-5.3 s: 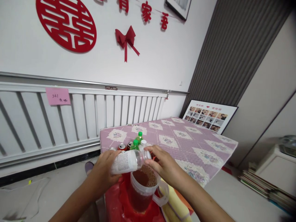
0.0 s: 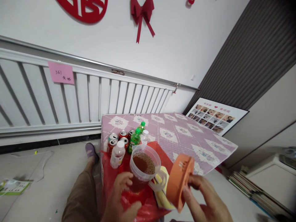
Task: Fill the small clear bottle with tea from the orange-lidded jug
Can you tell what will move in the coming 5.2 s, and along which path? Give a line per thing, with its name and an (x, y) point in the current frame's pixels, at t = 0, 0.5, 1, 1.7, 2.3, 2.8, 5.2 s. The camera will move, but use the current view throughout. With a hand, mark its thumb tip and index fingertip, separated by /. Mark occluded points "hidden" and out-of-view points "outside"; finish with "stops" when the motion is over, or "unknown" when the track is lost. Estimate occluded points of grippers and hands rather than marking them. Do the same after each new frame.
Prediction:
clear plastic jug: (143, 171) (141, 170) (141, 172) (141, 172) (143, 172) (143, 174) (150, 178)
orange jug lid: (179, 182) (147, 155) (147, 159) (147, 160) (146, 161) (144, 161) (153, 161)
left hand: (136, 201)/(131, 176) (140, 182)/(130, 150) (143, 184)/(134, 149) (143, 184)/(135, 149) (138, 183)/(132, 148) (133, 184)/(132, 156) (139, 137)/(138, 153)
right hand: (184, 180)/(182, 178) (151, 154)/(155, 158) (150, 159)/(152, 160) (147, 159)/(148, 159) (163, 155)/(160, 152) (166, 174)/(155, 177) (179, 150)/(171, 165)

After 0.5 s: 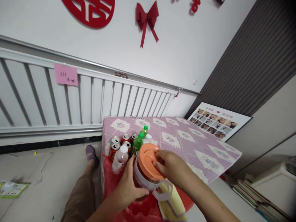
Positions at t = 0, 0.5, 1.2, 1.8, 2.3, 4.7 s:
clear plastic jug: (145, 178) (145, 180) (145, 180) (147, 180) (147, 183) (156, 189)
orange jug lid: (152, 162) (151, 166) (151, 168) (150, 168) (147, 168) (159, 170)
left hand: (144, 192)/(133, 155) (147, 193)/(137, 155) (147, 193)/(138, 155) (142, 192)/(136, 154) (135, 193)/(134, 162) (144, 143)/(143, 160)
right hand: (157, 162)/(161, 166) (154, 166)/(157, 168) (151, 166)/(152, 167) (168, 163)/(165, 159) (172, 184)/(160, 186) (186, 159)/(177, 174)

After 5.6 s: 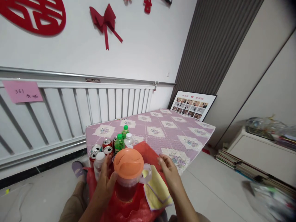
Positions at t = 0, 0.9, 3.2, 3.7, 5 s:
small clear bottle: (99, 167) (99, 167) (123, 176) (126, 181) (126, 179)
clear plastic jug: (128, 179) (131, 175) (143, 150) stops
orange jug lid: (129, 163) (129, 166) (144, 139) stops
white bottle cap: (100, 157) (100, 157) (126, 167) (127, 172) (128, 166)
left hand: (115, 167)/(108, 155) (123, 170)/(123, 157) (123, 176)/(117, 160) (128, 182)/(128, 168) (130, 179)/(129, 165)
right hand: (159, 157)/(159, 155) (145, 163)/(147, 174) (128, 171)/(131, 157) (125, 179)/(124, 165) (129, 174)/(127, 157)

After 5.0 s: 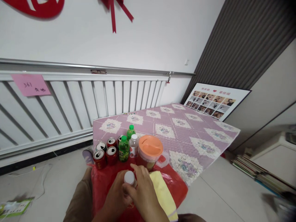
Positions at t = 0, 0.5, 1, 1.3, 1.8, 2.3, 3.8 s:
small clear bottle: (128, 187) (127, 188) (128, 186) (128, 186) (128, 186) (128, 186) (126, 181)
white bottle cap: (129, 178) (129, 178) (169, 180) (175, 181) (171, 181) stops
right hand: (130, 186)/(129, 166) (128, 186)/(126, 169) (165, 180)/(166, 172) (172, 180)/(172, 175) (169, 180)/(170, 175) (162, 189)/(163, 177) (164, 151)/(163, 160)

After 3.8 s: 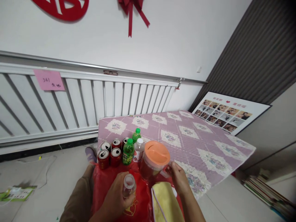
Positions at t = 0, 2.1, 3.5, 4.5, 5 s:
clear plastic jug: (153, 165) hidden (149, 202) (152, 204) (157, 205)
orange jug lid: (157, 153) hidden (144, 182) (146, 182) (150, 182)

